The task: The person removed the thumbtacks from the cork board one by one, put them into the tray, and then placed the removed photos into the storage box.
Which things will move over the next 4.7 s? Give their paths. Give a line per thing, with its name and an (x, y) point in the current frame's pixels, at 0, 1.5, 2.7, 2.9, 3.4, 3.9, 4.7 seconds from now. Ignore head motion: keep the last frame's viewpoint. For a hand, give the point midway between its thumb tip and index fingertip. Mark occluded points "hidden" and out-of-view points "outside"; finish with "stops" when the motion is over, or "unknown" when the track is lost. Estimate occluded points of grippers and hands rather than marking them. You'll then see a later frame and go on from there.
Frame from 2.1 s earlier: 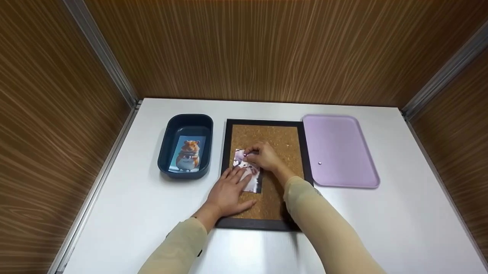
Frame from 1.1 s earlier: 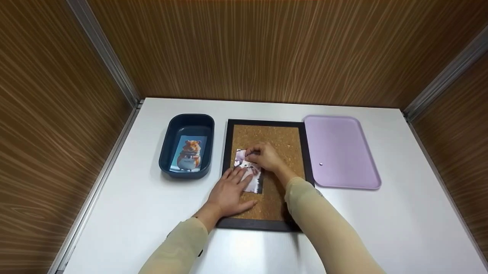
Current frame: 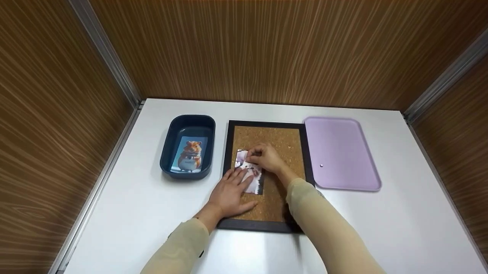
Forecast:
silver thumbtack: hidden (251, 155) (278, 146) (283, 145) (302, 143) (320, 148) (332, 159)
right hand: (251, 156) (254, 152) (283, 143) (290, 142) (308, 140) (325, 145) (337, 156)

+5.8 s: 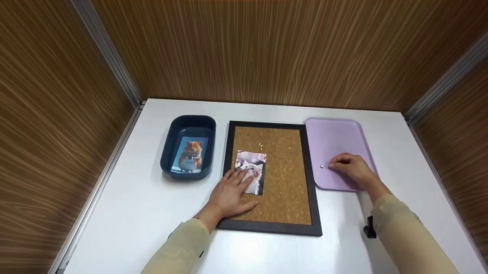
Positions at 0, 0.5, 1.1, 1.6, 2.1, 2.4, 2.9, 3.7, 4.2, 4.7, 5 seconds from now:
right hand: (334, 162) (333, 163) (335, 160) (338, 153) (329, 144) (317, 141) (302, 142) (284, 147) (278, 148) (275, 150) (274, 152)

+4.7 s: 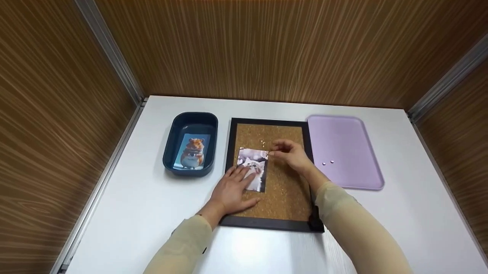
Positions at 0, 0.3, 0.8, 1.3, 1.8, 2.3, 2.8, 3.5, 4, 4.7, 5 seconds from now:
right hand: (277, 147) (276, 149) (274, 152) (273, 152) (272, 153) (272, 153) (272, 150) (269, 152) (269, 157) stops

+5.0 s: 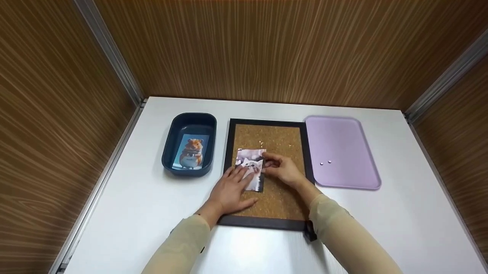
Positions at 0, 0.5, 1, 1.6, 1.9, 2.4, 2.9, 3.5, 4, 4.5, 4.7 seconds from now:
white kitten photo: (249, 170) (250, 170) (250, 169) (251, 167) (251, 167) (252, 167) (252, 165) (251, 162) (251, 157) (247, 151) (244, 149)
right hand: (267, 161) (267, 160) (267, 159) (268, 159) (268, 158) (269, 158) (269, 156) (270, 154) (270, 148) (268, 143) (265, 141)

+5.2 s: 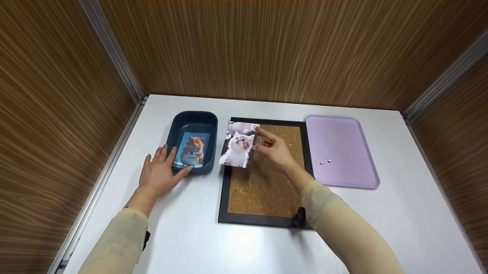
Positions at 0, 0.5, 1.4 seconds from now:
white kitten photo: (239, 145) (232, 143) (216, 137)
right hand: (260, 136) (253, 135) (236, 127)

